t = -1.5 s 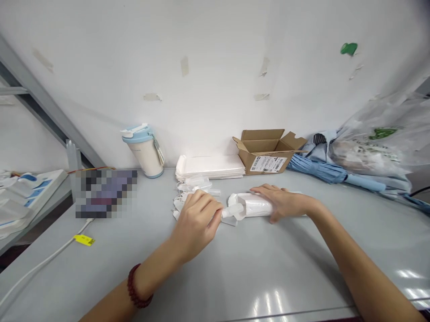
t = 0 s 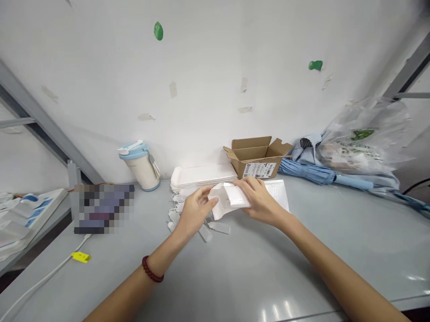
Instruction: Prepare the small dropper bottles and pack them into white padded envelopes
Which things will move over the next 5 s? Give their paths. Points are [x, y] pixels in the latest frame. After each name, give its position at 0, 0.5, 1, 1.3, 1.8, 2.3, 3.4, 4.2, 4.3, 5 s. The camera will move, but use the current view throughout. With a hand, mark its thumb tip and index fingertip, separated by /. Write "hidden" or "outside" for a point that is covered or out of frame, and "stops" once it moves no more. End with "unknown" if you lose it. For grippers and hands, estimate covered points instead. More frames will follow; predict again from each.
white padded envelope: [250, 195] [236, 206] [237, 201] [237, 197] [247, 193] [258, 195] [259, 195] [241, 188] stops
white padded envelope: [203, 174] [203, 174] [203, 174] [203, 174] [203, 174] [203, 174] [208, 174] [200, 171] [198, 172] [221, 201]
left hand: [218, 198]/[216, 188] [228, 212]/[223, 210] [221, 199]/[222, 200] [216, 198]/[213, 207] [220, 201]/[224, 195] [231, 195]/[230, 200] [208, 181]/[206, 176] [196, 172]/[198, 175] [194, 178]/[197, 178] [221, 238]/[235, 223]
right hand: [244, 203]/[231, 185] [237, 210]/[222, 192] [236, 202]/[221, 192] [239, 201]/[226, 193] [240, 196]/[231, 197] [234, 204]/[235, 189] [232, 212]/[226, 197] [231, 208]/[225, 188] [231, 204]/[235, 174] [230, 225]/[225, 186]

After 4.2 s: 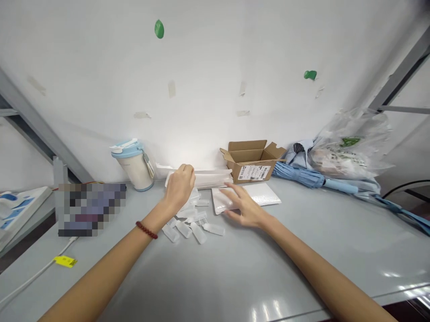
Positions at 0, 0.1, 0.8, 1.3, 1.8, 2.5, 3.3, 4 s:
white padded envelope: [196, 173] [195, 173] [215, 203] [242, 206] [237, 206] [228, 220] [248, 204] [235, 207]
small clear dropper bottle: [214, 229] [214, 229] [214, 229] [214, 229] [214, 229] hidden hidden [206, 210]
left hand: [192, 173]/[194, 176] [191, 179]/[193, 179] [216, 240]/[230, 226] [194, 212]/[202, 208] [192, 207]/[196, 203] [209, 220]/[206, 229] unknown
right hand: [226, 210]/[220, 189] [226, 206]/[232, 177] [225, 227]/[221, 188] [247, 219]/[236, 190] [246, 223]/[232, 193] [224, 237]/[207, 205] [234, 206]/[226, 191] [225, 217]/[215, 199]

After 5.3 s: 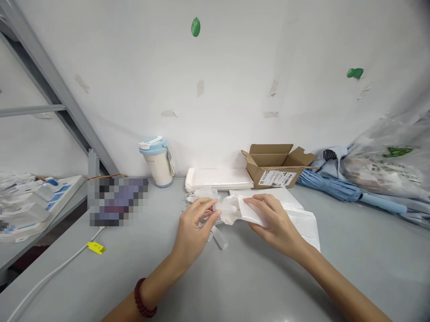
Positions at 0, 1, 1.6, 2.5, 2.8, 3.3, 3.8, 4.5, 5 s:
white padded envelope: [271, 219] [270, 230] [269, 224] [269, 222] [272, 225] [262, 228] [245, 229] [250, 228] [257, 225]
small clear dropper bottle: hidden hidden [211, 196] [227, 209] hidden hidden hidden hidden hidden
left hand: [218, 212]/[221, 202] [228, 228]/[236, 230] [207, 201]/[213, 190] [221, 214]/[220, 208] [227, 222]/[236, 221] [231, 226]/[228, 212] [227, 229]/[218, 230] [237, 232]/[236, 218] [230, 223]/[230, 227]
right hand: [252, 218]/[244, 201] [250, 233]/[235, 215] [251, 226]/[239, 207] [252, 222]/[242, 204] [252, 226]/[240, 207] [251, 236]/[236, 218] [246, 232]/[229, 216] [252, 227]/[234, 213] [251, 227]/[236, 217]

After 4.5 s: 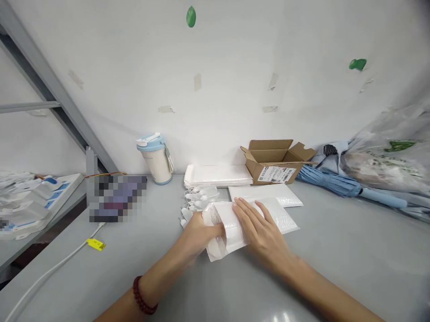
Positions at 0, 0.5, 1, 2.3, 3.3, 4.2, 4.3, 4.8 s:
white padded envelope: [249, 224] [255, 221] [270, 220] [287, 229] [291, 232] stops
left hand: [235, 228]/[235, 214] [228, 219]/[228, 223] [222, 223]/[235, 220] [249, 260]/[254, 244] [241, 259]/[263, 251] [237, 268]/[264, 254] [237, 270]/[264, 254] [218, 196]/[223, 195]
right hand: [250, 223]/[232, 209] [250, 223]/[234, 213] [249, 224]/[236, 220] [242, 215]/[244, 211] [245, 211]/[248, 217] [250, 207]/[252, 214] stops

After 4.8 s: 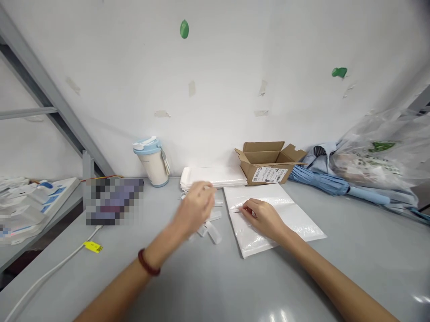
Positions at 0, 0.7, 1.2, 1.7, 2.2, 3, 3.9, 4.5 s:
white padded envelope: [214, 174] [214, 175] [214, 172] [238, 207] [243, 206] [256, 223] [268, 220] [265, 221]
small clear dropper bottle: hidden hidden hidden hidden hidden hidden [200, 193] [219, 204]
left hand: [212, 197]/[218, 196] [198, 180]/[198, 186] [195, 175]/[197, 178] [213, 226]/[224, 223] [200, 197]/[209, 208] [210, 208]/[207, 225] [186, 195]/[191, 192] [207, 215]/[217, 208]
right hand: [242, 208]/[245, 215] [243, 208]/[245, 215] [243, 208]/[245, 214] [244, 215]/[230, 208] [242, 217]/[223, 205] [240, 231]/[226, 209] [243, 219]/[234, 197] [241, 221]/[233, 200]

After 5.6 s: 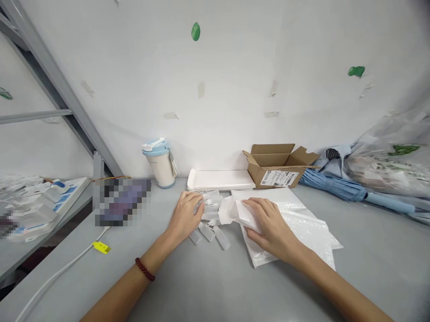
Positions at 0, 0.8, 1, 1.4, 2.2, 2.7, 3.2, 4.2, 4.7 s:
white padded envelope: [278, 225] [277, 226] [278, 226] [272, 226] [280, 233] [278, 233] [251, 233] [250, 229] [263, 207]
small clear dropper bottle: [207, 201] [219, 208] [223, 219] hidden hidden hidden hidden hidden hidden
left hand: [203, 203]/[209, 199] [203, 207]/[209, 209] [206, 209]/[212, 211] [208, 213]/[216, 216] [226, 231]/[237, 236] [224, 226]/[227, 213] [230, 225]/[225, 234] [233, 234]/[230, 235] [194, 198]/[200, 196]
right hand: [250, 224]/[242, 204] [251, 225]/[243, 203] [250, 226]/[242, 203] [250, 230]/[243, 206] [248, 239]/[238, 214] [249, 239]/[238, 213] [246, 247]/[235, 211] [251, 232]/[233, 213] [262, 211]/[253, 196]

